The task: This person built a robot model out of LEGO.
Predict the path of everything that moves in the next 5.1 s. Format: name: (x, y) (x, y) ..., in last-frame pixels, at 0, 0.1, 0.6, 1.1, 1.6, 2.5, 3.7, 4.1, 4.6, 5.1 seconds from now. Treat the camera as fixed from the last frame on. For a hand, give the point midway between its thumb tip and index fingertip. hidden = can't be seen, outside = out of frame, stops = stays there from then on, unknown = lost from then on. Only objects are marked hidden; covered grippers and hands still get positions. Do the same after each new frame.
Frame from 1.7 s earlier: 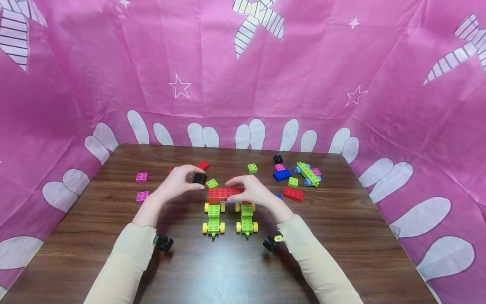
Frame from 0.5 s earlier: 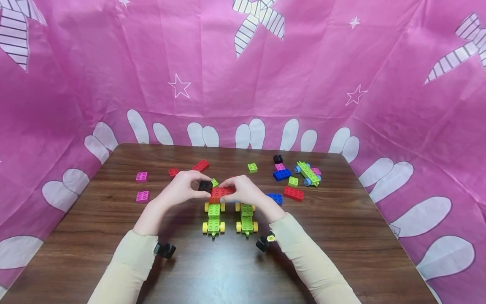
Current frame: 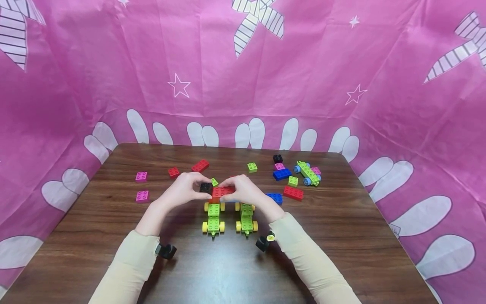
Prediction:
left hand: (214, 192) (215, 192) (216, 192) (216, 192) (217, 193) (216, 193) (219, 189) (228, 186) (242, 187) (246, 193)
right hand: (222, 195) (222, 195) (222, 195) (222, 195) (222, 195) (222, 195) (226, 190) (245, 171) (266, 154) (276, 148)

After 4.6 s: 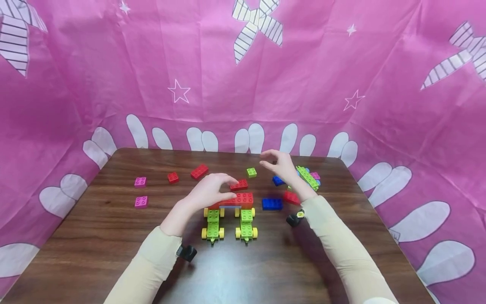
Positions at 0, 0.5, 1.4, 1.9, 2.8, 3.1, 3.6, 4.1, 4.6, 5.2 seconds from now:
black square brick: (277, 163) (277, 163) (277, 164) (277, 163) (275, 163) (275, 163) (275, 163) (273, 161) (266, 160) (258, 173)
left hand: (241, 192) (246, 198) stops
right hand: (265, 159) (275, 152) (281, 157) (280, 160) (278, 160) (278, 161) (278, 162) (277, 160) (271, 160) (261, 174)

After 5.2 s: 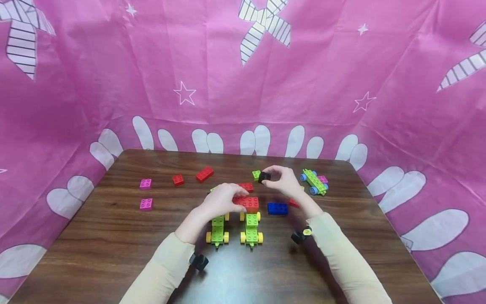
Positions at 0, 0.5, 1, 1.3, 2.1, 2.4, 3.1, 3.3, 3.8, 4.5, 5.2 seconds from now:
black square brick: (264, 177) (262, 192) (261, 197) stops
left hand: (252, 205) (252, 205) (252, 206) (252, 205) (252, 206) (252, 206) (252, 205) (252, 205) (252, 207) (243, 195) (232, 203)
right hand: (267, 178) (263, 193) (264, 199) (263, 199) (261, 201) (261, 201) (260, 201) (260, 201) (261, 202) (260, 183) (263, 170)

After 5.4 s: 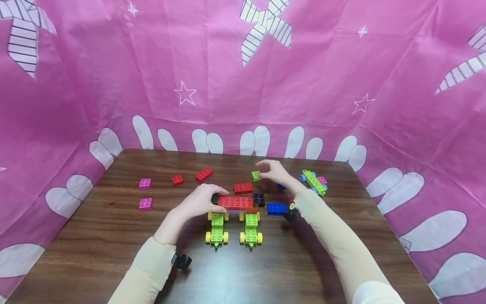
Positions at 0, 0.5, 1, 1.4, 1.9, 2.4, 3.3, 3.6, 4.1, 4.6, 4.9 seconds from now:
lime green square brick: (256, 176) (256, 176) (256, 175) (257, 174) (259, 172) (255, 172) (239, 193) (237, 196) stops
right hand: (262, 171) (260, 174) (259, 175) (261, 175) (263, 172) (258, 173) (239, 195) (237, 198) stops

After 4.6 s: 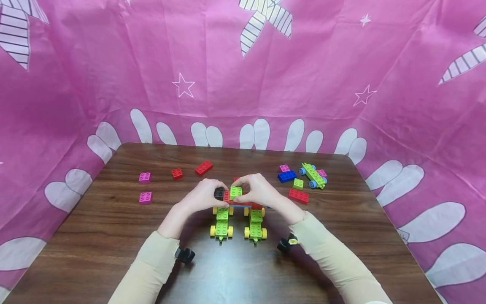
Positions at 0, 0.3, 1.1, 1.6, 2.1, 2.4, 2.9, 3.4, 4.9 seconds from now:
left hand: (232, 201) (232, 201) (232, 202) (232, 202) (232, 202) (232, 201) (232, 202) (233, 201) (218, 170)
right hand: (236, 195) (236, 196) (236, 198) (236, 197) (236, 198) (236, 198) (236, 198) (236, 199) (259, 197)

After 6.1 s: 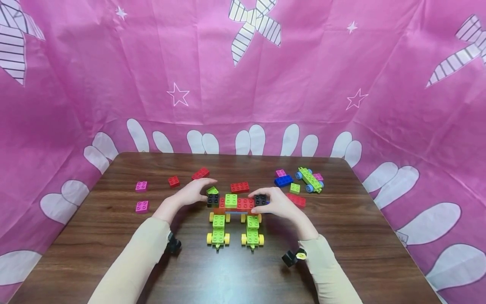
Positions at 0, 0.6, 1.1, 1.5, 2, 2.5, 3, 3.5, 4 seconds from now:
lime green square brick: (212, 191) (212, 191) (212, 192) (213, 191) (210, 187) (208, 176) (216, 175) (232, 185) (241, 194)
left hand: (216, 191) (216, 193) (216, 193) (216, 193) (214, 188) (212, 178) (222, 176) (238, 188) (248, 197)

